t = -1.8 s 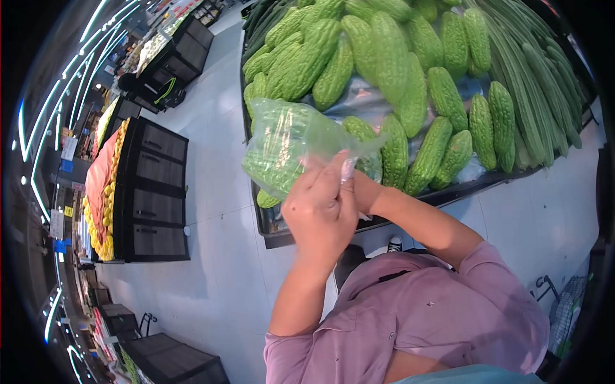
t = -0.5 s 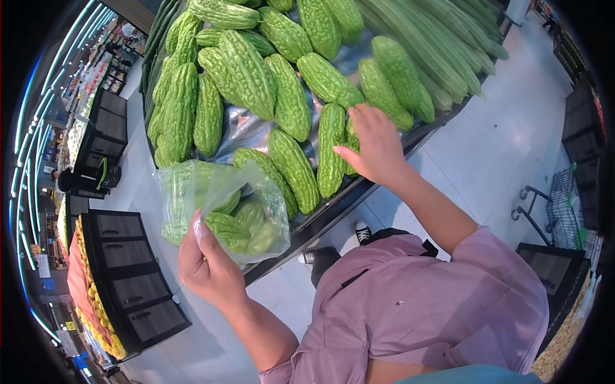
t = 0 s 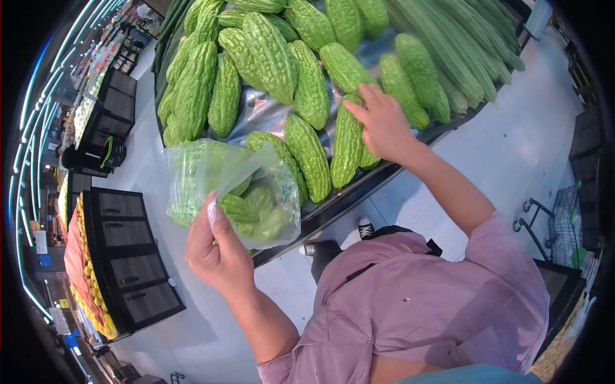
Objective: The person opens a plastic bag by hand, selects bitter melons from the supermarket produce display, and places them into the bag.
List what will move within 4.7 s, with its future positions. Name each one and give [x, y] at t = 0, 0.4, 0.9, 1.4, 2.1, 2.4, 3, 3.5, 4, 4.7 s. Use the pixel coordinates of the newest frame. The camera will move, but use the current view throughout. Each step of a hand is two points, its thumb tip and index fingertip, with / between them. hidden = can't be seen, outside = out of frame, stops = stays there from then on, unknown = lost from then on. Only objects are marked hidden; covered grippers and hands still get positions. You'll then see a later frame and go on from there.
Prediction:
clear plastic bag: [233, 192] [223, 200] [186, 212] [167, 217] [188, 197] [180, 202] [200, 191] [198, 193] [185, 205] [169, 197]
green bitter melon: [347, 142] [345, 154] [341, 172] [211, 181] [203, 173] [187, 183] [200, 174] [201, 170] [184, 183] hidden
left hand: [213, 207]/[210, 195] [217, 208]/[212, 195] [246, 215]/[229, 193] [226, 212]/[204, 188] [236, 211]/[225, 185] [233, 206]/[224, 183] [250, 213]/[241, 186] [254, 206]/[242, 185] [249, 202]/[233, 178] [221, 271]/[236, 244]
right hand: [365, 127]/[349, 101] [362, 141]/[338, 126] [377, 187]/[367, 151] [245, 200]/[251, 169] [245, 189]/[235, 157] [267, 212]/[261, 170] [231, 169]/[224, 170] [224, 159]/[226, 158] [250, 225]/[225, 199] [112, 189]/[133, 191]

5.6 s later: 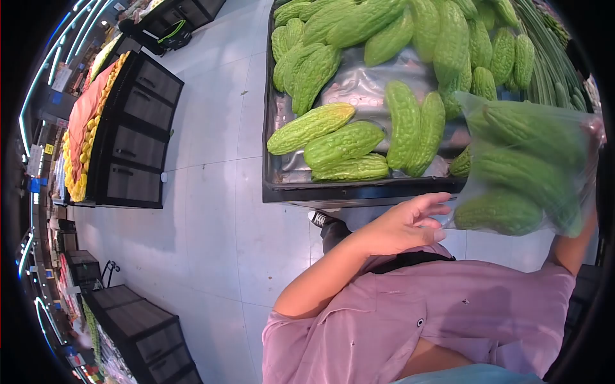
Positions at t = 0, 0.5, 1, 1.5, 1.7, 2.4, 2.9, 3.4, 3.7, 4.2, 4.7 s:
clear plastic bag: [527, 165] [534, 195] [530, 194] [531, 195] [529, 196] [527, 198] [526, 197] [524, 196] [525, 192] [527, 199] [528, 198]
green bitter melon: [534, 132] [550, 171] [546, 173] [545, 173] [543, 173] [540, 177] [540, 175] [536, 175] [536, 172] [539, 178] [540, 178]
long green bitter melon: [530, 180] [539, 208] [532, 205] [531, 205] [529, 206] [527, 208] [528, 207] [525, 206] [526, 204] [528, 210] [529, 208]
short green bitter melon: [498, 212] [510, 233] [504, 229] stops
yellow-tipped bitter melon: [310, 129] [310, 129] [327, 119] [313, 105] [313, 108] [308, 114] stops
plump green bitter melon: [344, 145] [344, 145] [344, 145] [344, 145] [344, 145] [366, 117] [358, 120] [350, 117] [353, 120] [350, 130] [333, 138]
left hand: [438, 237]/[445, 194] [307, 151]/[303, 123] [302, 147]/[296, 114] [305, 135]/[287, 106] [303, 135]/[285, 108] [356, 145]/[349, 107] [343, 147]/[328, 112] [339, 142]/[323, 117] [343, 146]/[324, 117] [336, 153]/[321, 122] [329, 161]/[309, 129]

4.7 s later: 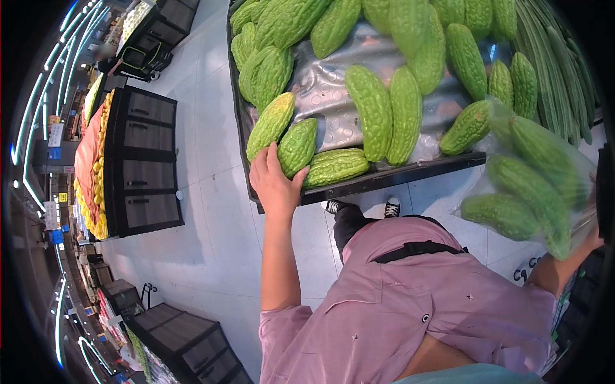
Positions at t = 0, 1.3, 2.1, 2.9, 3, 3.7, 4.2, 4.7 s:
clear plastic bag: [531, 178] [526, 182] [519, 176] [218, 115] [238, 103] [278, 86] [296, 82] [296, 80]
green bitter melon: [545, 152] [535, 156] [534, 143] [186, 111] [207, 98] [258, 76] [268, 79] [372, 58]
long green bitter melon: [533, 190] [526, 196] [526, 197] [229, 140] [248, 123] [274, 111] [284, 119] hidden
short green bitter melon: [500, 216] [489, 220] [484, 226] [232, 188] [244, 165] [284, 148] [281, 147] [281, 144]
plump green bitter melon: [295, 150] [285, 157] stops
left hand: [302, 169]/[272, 144] [386, 157]/[359, 127] [430, 204]/[394, 130] [271, 179]/[201, 166] [274, 170]/[216, 148] [299, 159]/[246, 129] [294, 157]/[243, 129] [295, 153]/[244, 126]

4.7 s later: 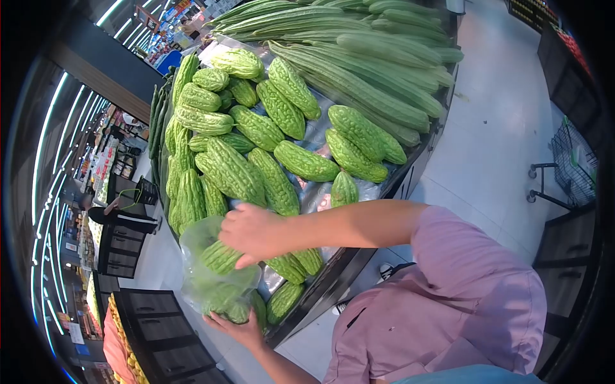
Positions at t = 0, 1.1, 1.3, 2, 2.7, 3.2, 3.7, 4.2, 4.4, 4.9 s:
clear plastic bag: [219, 269] [219, 273] [220, 271] [211, 280] [219, 274] [225, 274] stops
green bitter melon: [225, 254] [249, 98] [245, 102] [254, 110] stops
long green bitter melon: hidden hidden hidden [214, 299] [207, 300] [216, 261] [269, 171] [260, 162] [259, 162] [267, 159]
right hand: [243, 266]/[231, 238] [249, 110]/[272, 99] [248, 119]/[268, 103] [218, 280]/[214, 276] [231, 306]/[217, 279] [254, 266]/[218, 234] [269, 185]/[284, 163] [263, 181]/[282, 149] [264, 183]/[282, 148] [276, 189]/[293, 155]

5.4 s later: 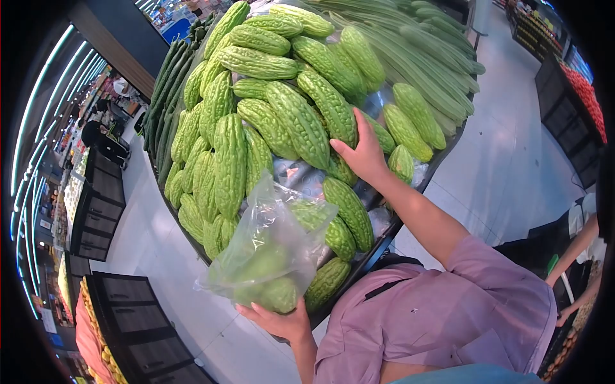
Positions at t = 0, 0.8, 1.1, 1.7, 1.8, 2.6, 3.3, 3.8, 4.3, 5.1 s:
long green bitter melon: [330, 108] [329, 110] [332, 110] [337, 107] [337, 107] [333, 110] [338, 117] stops
green bitter melon: hidden hidden hidden hidden hidden hidden [238, 270] [229, 274] [240, 265] [333, 197]
right hand: [335, 143]/[359, 109] [341, 153]/[357, 116] [342, 153]/[362, 114] [351, 162]/[369, 127] [350, 160]/[369, 126] [354, 147]/[364, 113] [302, 226]/[289, 219] [285, 281]/[260, 270] [278, 269]/[256, 262] [371, 202]/[347, 165]

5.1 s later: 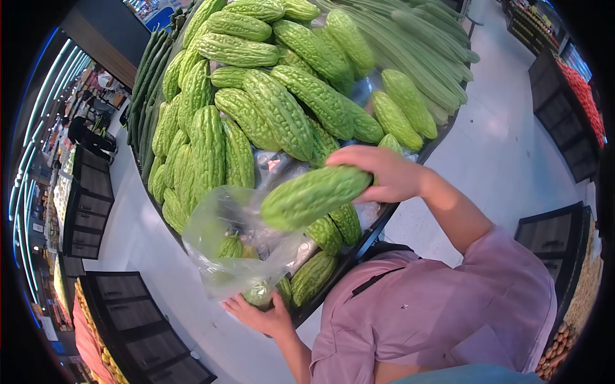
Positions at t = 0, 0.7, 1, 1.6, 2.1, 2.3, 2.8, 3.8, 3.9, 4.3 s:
clear plastic bag: [240, 242] [240, 239] [238, 239] [235, 239] [243, 240] [243, 244] [241, 248] [156, 273] [132, 314] [155, 355]
green bitter melon: [315, 196] [376, 186] [372, 179] [366, 177] [351, 187] stops
tapered green bitter melon: [229, 250] [236, 250] [236, 249] [236, 248] [236, 247] [227, 266] [219, 272] [303, 220] [290, 242] [267, 236]
short green bitter melon: [258, 292] [258, 292] [258, 292] [256, 292] [259, 291] [263, 292] [268, 290] [187, 331] [210, 345] [207, 372]
left hand: [270, 293]/[233, 292] [272, 288]/[237, 291] [273, 287]/[238, 291] [273, 287]/[238, 290] [271, 291]/[236, 293] [273, 293]/[243, 297] [277, 297]/[251, 300] [205, 335]/[189, 343] [196, 350]/[187, 352] [204, 377]/[198, 373]
right hand: [356, 199]/[330, 160] [386, 204]/[387, 190] [378, 195]/[383, 183] [365, 199]/[385, 175] [365, 203]/[360, 183] [311, 216]/[298, 209] [239, 267]/[220, 256] [336, 236]/[327, 229] [319, 252]/[316, 243] [287, 266]/[290, 233]

